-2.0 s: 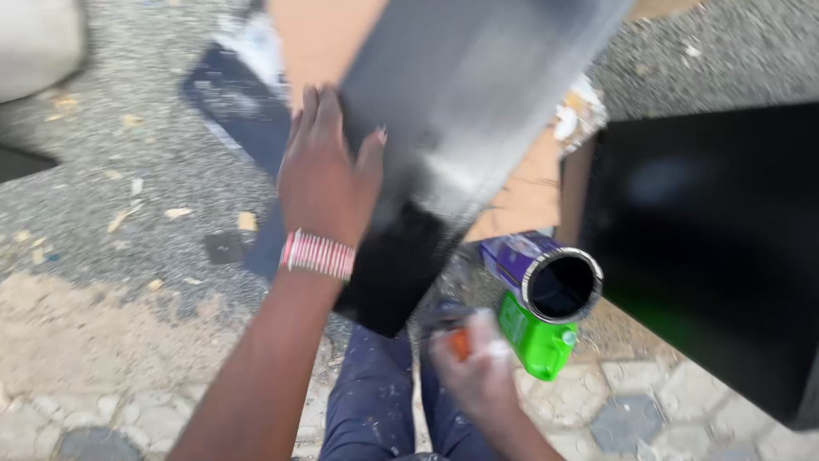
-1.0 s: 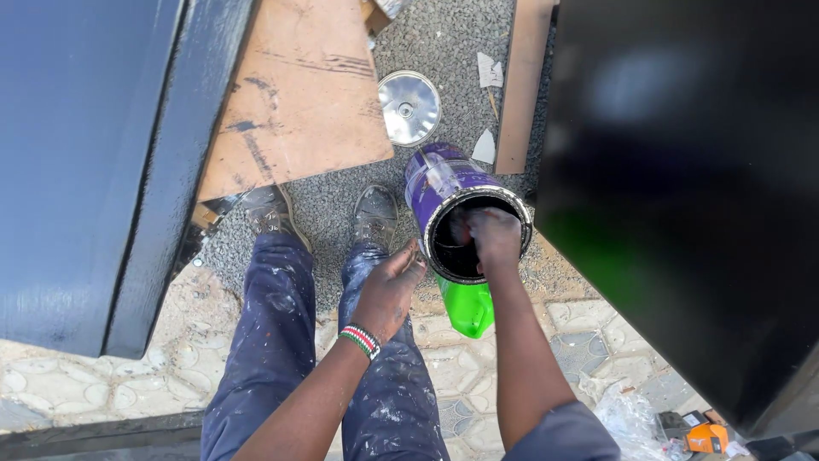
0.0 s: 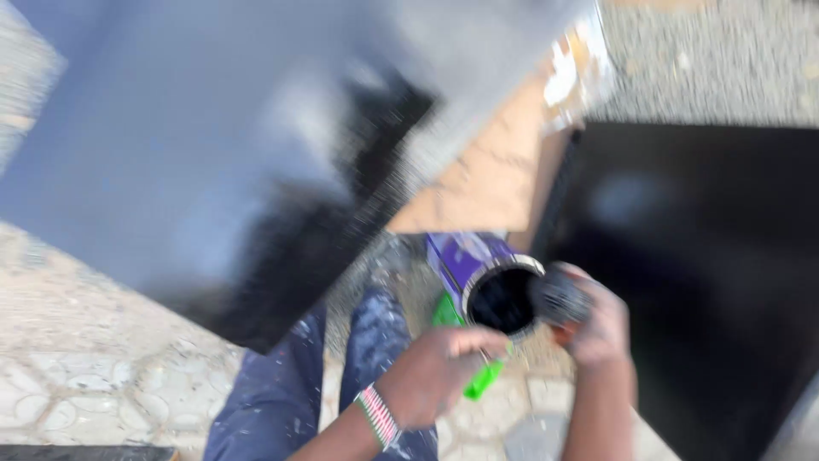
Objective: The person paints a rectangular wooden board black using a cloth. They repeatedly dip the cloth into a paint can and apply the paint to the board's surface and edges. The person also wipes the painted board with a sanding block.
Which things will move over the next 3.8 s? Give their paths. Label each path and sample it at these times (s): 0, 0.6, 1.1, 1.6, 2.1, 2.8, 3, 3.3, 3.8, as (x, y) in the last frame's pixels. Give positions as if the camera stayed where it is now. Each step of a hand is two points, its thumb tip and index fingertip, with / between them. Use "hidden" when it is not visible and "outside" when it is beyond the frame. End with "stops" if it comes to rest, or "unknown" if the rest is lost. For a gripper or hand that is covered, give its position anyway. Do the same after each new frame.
orange cloth pad soaked in black paint: (561, 302) outside outside (396, 56) (181, 323) (191, 249) (193, 229) outside hidden
left hand: (499, 349)/(507, 354) outside (266, 7)/outside outside outside outside outside outside outside
right hand: (576, 282)/(563, 266) outside outside (440, 61)/(419, 27) (233, 294)/(236, 273) (174, 256)/(149, 261) (196, 220)/(205, 206) outside (27, 401)/(26, 408)

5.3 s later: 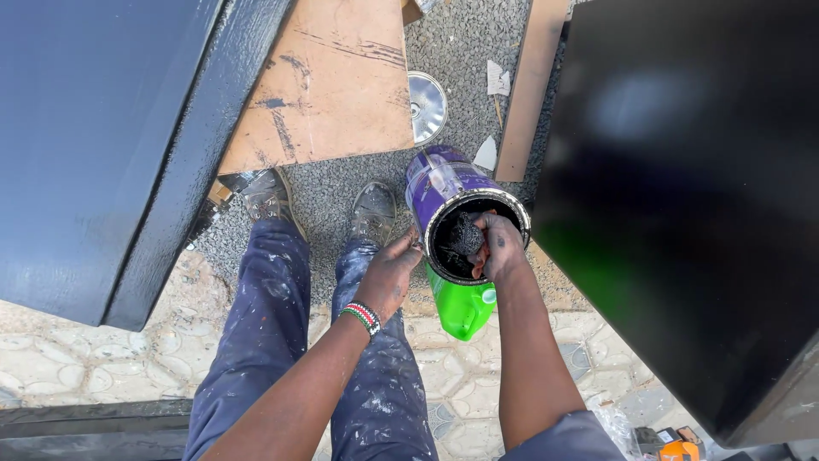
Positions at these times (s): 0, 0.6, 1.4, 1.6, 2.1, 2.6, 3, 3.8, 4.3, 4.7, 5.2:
orange cloth pad soaked in black paint: (468, 241) (534, 236) outside outside outside hidden outside outside (193, 306) (391, 287) (467, 224)
left hand: (428, 246)/(422, 224) (412, 272)/(429, 269) outside outside outside outside unknown
right hand: (473, 221)/(474, 230) (545, 212)/(519, 193) outside outside outside unknown

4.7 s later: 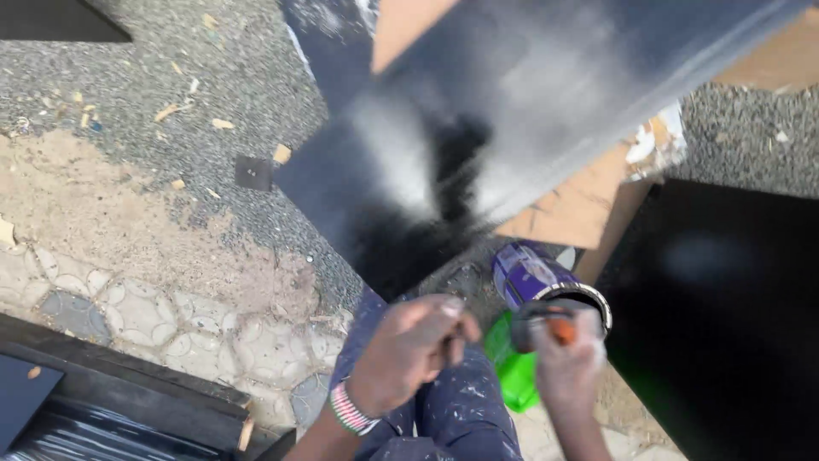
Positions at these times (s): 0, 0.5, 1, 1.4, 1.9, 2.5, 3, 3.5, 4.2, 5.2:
orange cloth pad soaked in black paint: (543, 328) (554, 309) (555, 306) (546, 328) (555, 322) (553, 305) (552, 333) (557, 325) (548, 336) (552, 213)
left hand: (456, 308)/(469, 336) (532, 339)/(522, 324) (527, 330)/(515, 318) (525, 311)/(517, 310) (524, 311)/(526, 316) (531, 310)/(528, 310) (521, 314)/(521, 310) (519, 315)/(521, 311) (528, 313)/(537, 322) (345, 247)/(365, 218)
right hand: (532, 319)/(548, 310) (553, 314)/(557, 304) (552, 309)/(557, 303) (548, 320)/(548, 315) (553, 325)/(550, 323) (553, 307)/(557, 301) (553, 326)/(553, 313) (555, 323)/(551, 325) (552, 332)/(549, 345) (550, 195)/(558, 193)

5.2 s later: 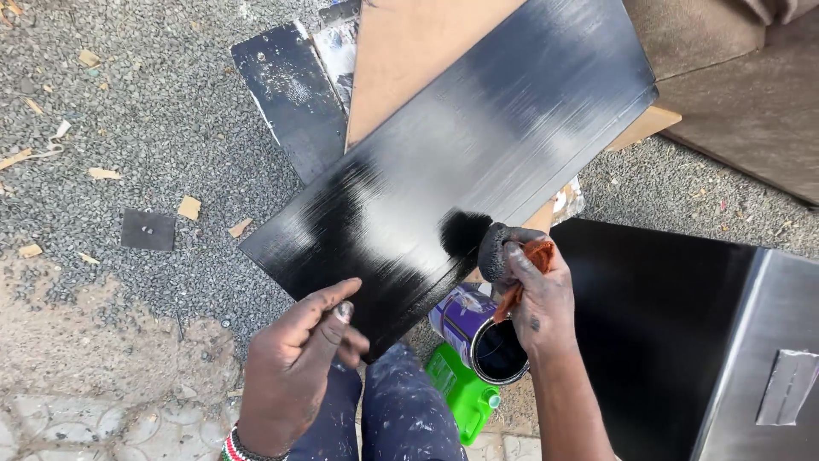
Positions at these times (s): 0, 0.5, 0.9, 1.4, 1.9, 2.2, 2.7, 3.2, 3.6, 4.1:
orange cloth pad soaked in black paint: (509, 260) (400, 317) (605, 120) (546, 181) (349, 366) (391, 336) (628, 115) (560, 149) (265, 427) (414, 349)
left hand: (346, 314)/(356, 281) (411, 250)/(418, 236) (490, 215)/(490, 209) (324, 255)/(327, 242) (197, 304)/(283, 284) (225, 340)/(241, 290) (479, 250)/(437, 210) (248, 296)/(249, 288) (181, 303)/(234, 299) (270, 351)/(295, 328)
right hand: (507, 245)/(511, 242) (427, 310)/(416, 293) (607, 123)/(623, 111) (549, 181)/(559, 182) (354, 374)/(353, 358) (418, 342)/(395, 320) (642, 113)/(645, 116) (565, 151)/(577, 152) (291, 437)/(287, 398) (406, 359)/(411, 367)

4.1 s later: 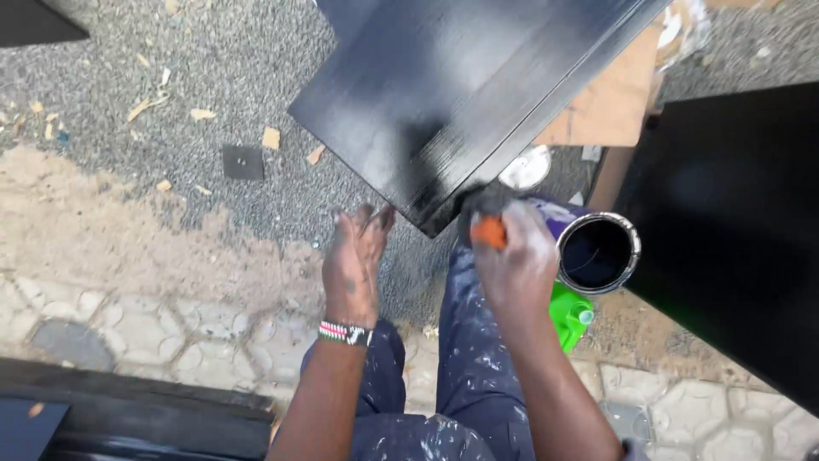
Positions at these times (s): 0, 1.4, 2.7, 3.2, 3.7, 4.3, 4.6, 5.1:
orange cloth pad soaked in black paint: (484, 222) (572, 251) (576, 257) (571, 250) (567, 277) (573, 259) (582, 274) (576, 270)
left hand: (334, 217)/(361, 211) (567, 262)/(548, 252) (553, 232)/(543, 246) (557, 229)/(548, 243) (560, 221)/(553, 235) (563, 221)/(555, 232) (556, 226)/(551, 239) (556, 224)/(550, 239)
right hand: (475, 233)/(481, 241) (571, 253)/(571, 250) (572, 264)/(574, 256) (572, 253)/(571, 249) (570, 273)/(568, 266) (572, 262)/(574, 255) (583, 266)/(582, 268) (578, 269)/(581, 264)

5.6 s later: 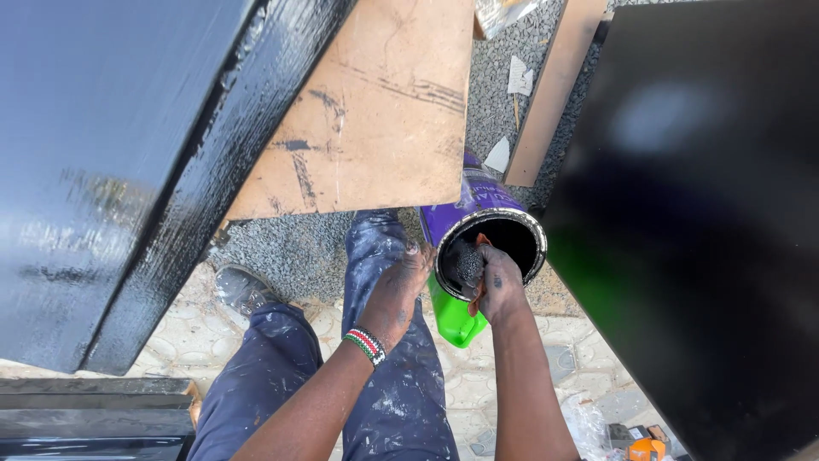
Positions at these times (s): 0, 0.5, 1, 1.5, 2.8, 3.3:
orange cloth pad soaked in black paint: (467, 265) (546, 276) outside hidden outside hidden
left hand: (417, 238)/(432, 240) (459, 286)/(472, 258) unknown
right hand: (473, 261)/(477, 266) (554, 240)/(537, 252) unknown

